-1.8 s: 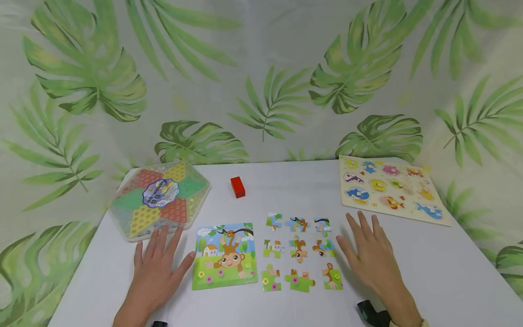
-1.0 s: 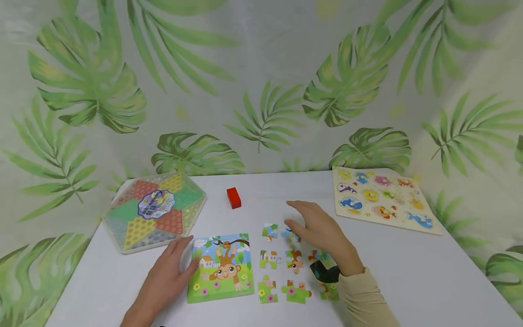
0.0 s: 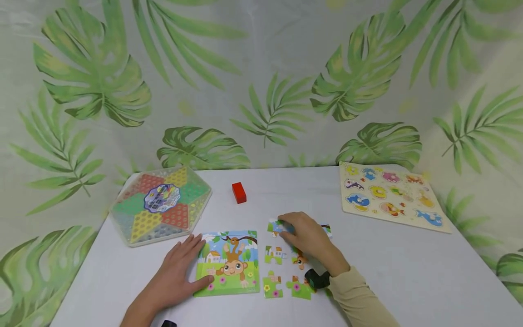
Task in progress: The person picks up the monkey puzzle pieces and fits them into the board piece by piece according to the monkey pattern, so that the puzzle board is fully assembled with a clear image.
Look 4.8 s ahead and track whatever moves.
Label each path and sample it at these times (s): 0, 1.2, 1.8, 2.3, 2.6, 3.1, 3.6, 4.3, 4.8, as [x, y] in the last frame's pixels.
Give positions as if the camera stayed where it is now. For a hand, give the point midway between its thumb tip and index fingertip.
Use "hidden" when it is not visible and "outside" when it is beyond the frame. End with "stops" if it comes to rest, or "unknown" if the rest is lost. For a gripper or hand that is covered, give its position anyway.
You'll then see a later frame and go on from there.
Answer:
puzzle piece with cloud and sky: [276, 227] [277, 226] [278, 226] [278, 226] [278, 226] [277, 226] [275, 226] [248, 232] [229, 243]
left hand: [214, 256] [223, 268] [219, 270] [220, 283] [217, 288] [224, 266] [216, 264] stops
right hand: [282, 225] [282, 224] [283, 225] [283, 224] [283, 224] [283, 225] [280, 225] [254, 230] [235, 242]

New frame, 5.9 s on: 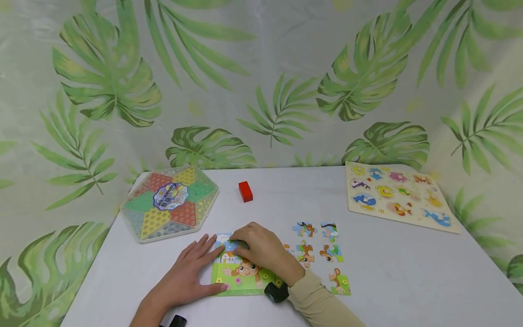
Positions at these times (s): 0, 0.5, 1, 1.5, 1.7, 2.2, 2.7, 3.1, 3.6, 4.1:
right hand: [236, 245] [241, 239] [250, 236] [265, 236] [268, 235] [279, 227] [290, 221] [296, 218] [301, 217] [305, 215]

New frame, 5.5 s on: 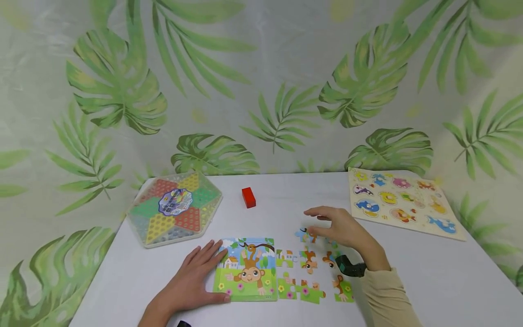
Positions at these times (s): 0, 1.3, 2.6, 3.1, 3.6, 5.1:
puzzle piece with monkey tail on branch: [306, 234] [307, 234] [306, 231] [303, 228] [296, 228] [271, 239]
right hand: [309, 221] [311, 233] [310, 231] [307, 229] [299, 229] [274, 240]

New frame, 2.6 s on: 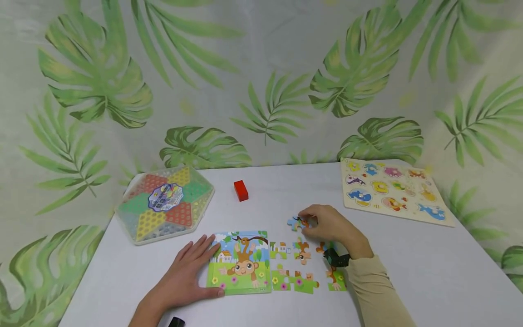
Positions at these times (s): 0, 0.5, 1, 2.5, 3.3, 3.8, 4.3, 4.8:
puzzle piece with monkey tail on branch: [299, 223] [296, 220] [289, 221] [264, 233] [251, 239] [242, 242] stops
right hand: [303, 223] [301, 221] [293, 221] [267, 233] [253, 239] [246, 242] [244, 243] [241, 244]

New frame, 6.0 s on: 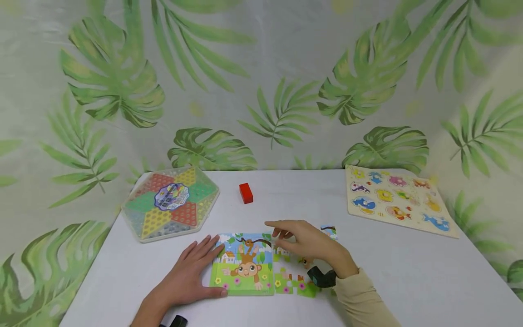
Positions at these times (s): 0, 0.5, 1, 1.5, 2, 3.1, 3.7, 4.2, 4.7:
right hand: [273, 232] [289, 228] [302, 226] [315, 224] [323, 224] [328, 232] stops

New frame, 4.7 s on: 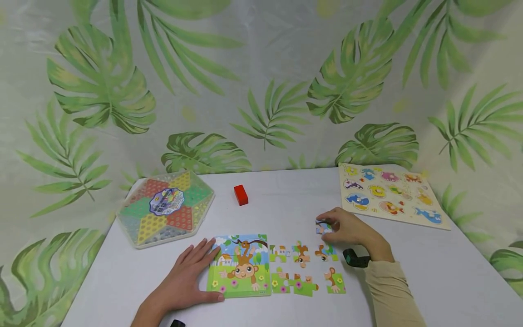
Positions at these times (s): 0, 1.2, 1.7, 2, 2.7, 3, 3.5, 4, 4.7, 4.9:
puzzle piece with dark branch and sky: [324, 227] [313, 225] [305, 225] [299, 225] [287, 227] [281, 230] [272, 235] [262, 242] [259, 246] [259, 245]
right hand: [322, 228] [312, 224] [305, 223] [299, 224] [287, 227] [281, 229] [271, 235] [263, 242] [258, 249] [258, 249]

